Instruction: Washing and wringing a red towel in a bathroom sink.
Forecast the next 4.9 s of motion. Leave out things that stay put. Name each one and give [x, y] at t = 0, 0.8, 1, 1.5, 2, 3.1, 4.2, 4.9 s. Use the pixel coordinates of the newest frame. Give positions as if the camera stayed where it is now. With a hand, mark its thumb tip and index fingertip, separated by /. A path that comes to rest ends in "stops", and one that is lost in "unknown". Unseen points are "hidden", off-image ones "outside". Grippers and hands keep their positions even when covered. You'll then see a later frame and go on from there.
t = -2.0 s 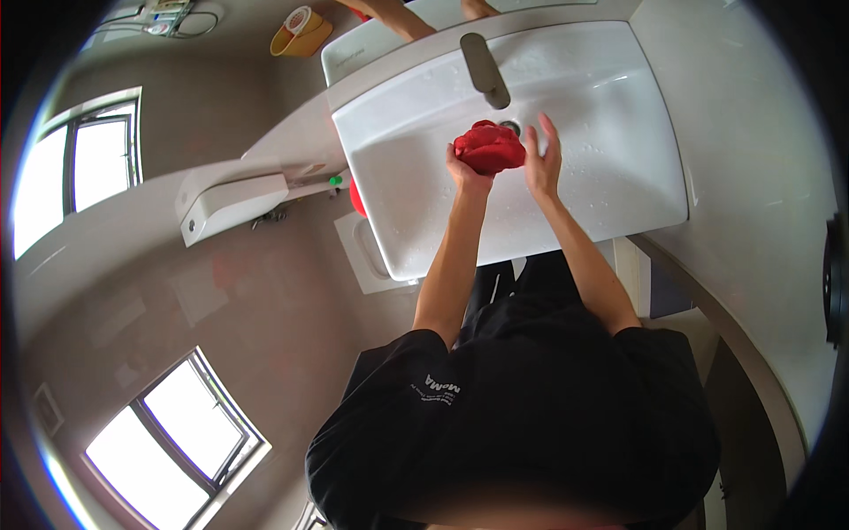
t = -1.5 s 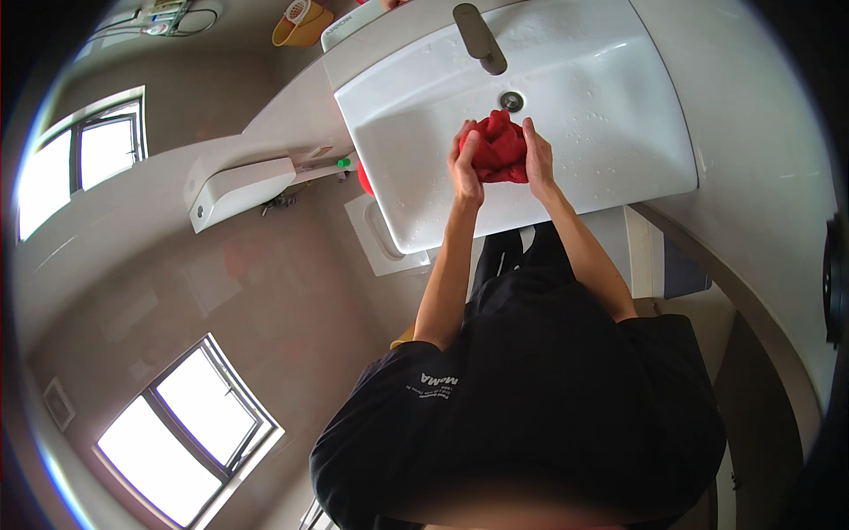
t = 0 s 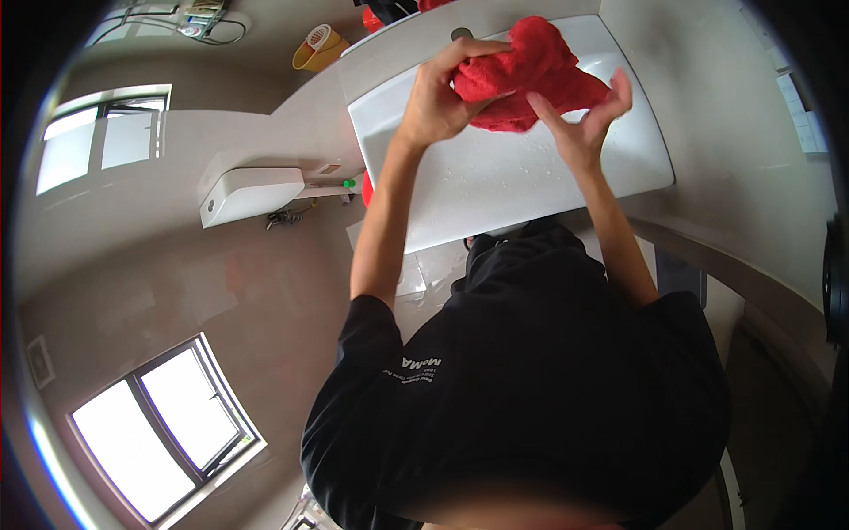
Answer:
red towel: [528, 76] [543, 42] [540, 48] [508, 55] [468, 74] [402, 75] [411, 141] [390, 141]
left hand: [509, 87]/[501, 45] [522, 45]/[490, 2] [521, 46]/[504, 24] [431, 23]/outside [439, 9]/outside [223, 44]/[195, 28] [397, 160]/[409, 126] [315, 133]/[290, 112]
right hand: [533, 99]/[601, 67] [546, 28]/outside [560, 13]/outside [548, 16]/outside [538, 45]/[519, 4] [647, 70]/[645, 66] [408, 115]/[415, 118] [548, 26]/[544, 28]

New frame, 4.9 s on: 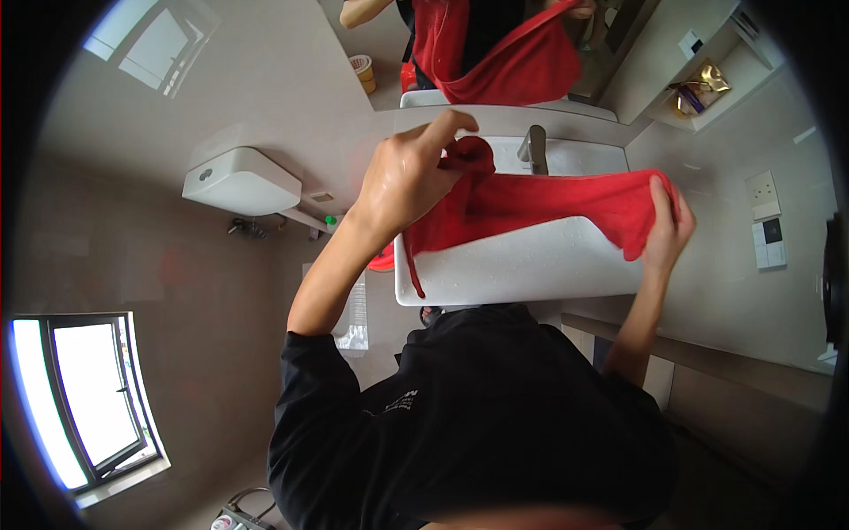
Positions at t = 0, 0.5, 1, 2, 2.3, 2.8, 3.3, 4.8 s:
red towel: [524, 205] [486, 175] [520, 230] [512, 248] [545, 196] [569, 238] [545, 202] [494, 219]
left hand: [463, 163]/[464, 131] [533, 107]/[550, 61] [457, 204]/[471, 180] [478, 220]/[485, 208] [455, 206]/[470, 216] [449, 168]/[477, 172] [577, 215]/[553, 166] [444, 227]/[435, 217]
right hand: [654, 177]/[646, 174] [535, 129]/[526, 100] [516, 216]/[526, 180] [517, 253]/[510, 206] [579, 162]/[585, 140] [661, 238]/[659, 218] [546, 203]/[551, 164] [498, 225]/[478, 231]

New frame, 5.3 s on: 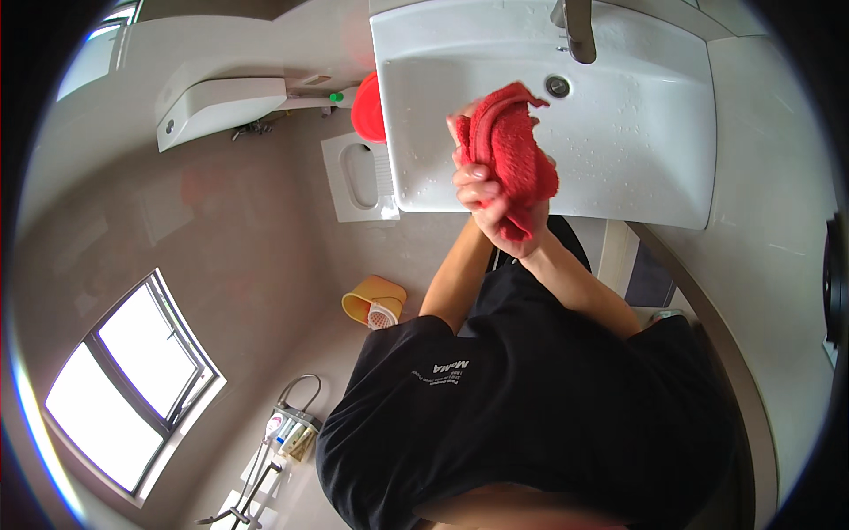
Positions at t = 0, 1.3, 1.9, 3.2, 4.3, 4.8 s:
red towel: [508, 156] [532, 133] [509, 128] [501, 155] [524, 143] [514, 138]
left hand: [523, 125]/[497, 109] [511, 120]/[527, 104] [495, 123]/[498, 112] [527, 191]/[545, 136] [536, 198]/[522, 173] [493, 145]/[510, 84]
right hand: [546, 150]/[465, 147] [536, 172]/[543, 162] [515, 154]/[509, 131] [506, 199]/[508, 193] [525, 156]/[524, 181] [504, 193]/[516, 201]

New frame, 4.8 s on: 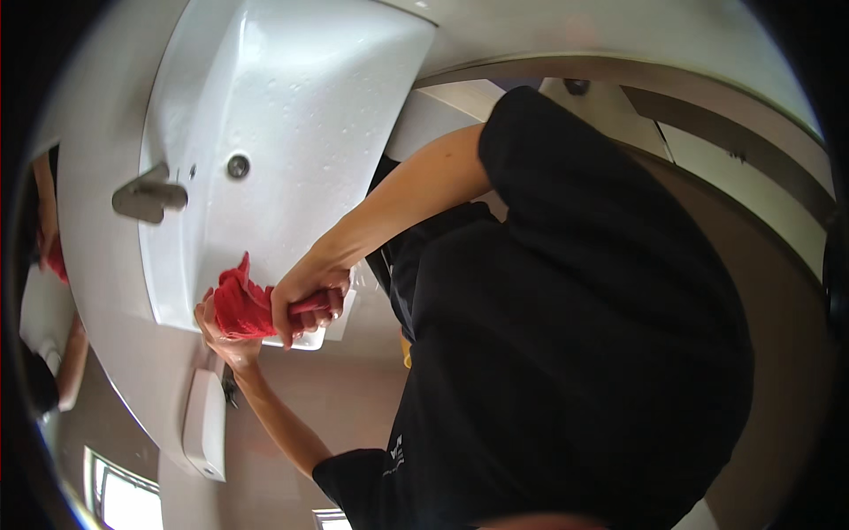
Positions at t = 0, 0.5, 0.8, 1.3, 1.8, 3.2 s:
red towel: [249, 303] [282, 254] [284, 238] [298, 223] [275, 227] [260, 231]
left hand: [261, 301]/[204, 287] [293, 260]/[273, 231] [290, 260]/[276, 245] [314, 224]/[309, 225] [293, 244]/[272, 242] [279, 246]/[245, 250]
right hand: [289, 348]/[301, 328] [324, 272]/[327, 256] [310, 224]/[307, 217] [289, 189]/[283, 188] [286, 203]/[276, 194] [254, 175]/[260, 191]

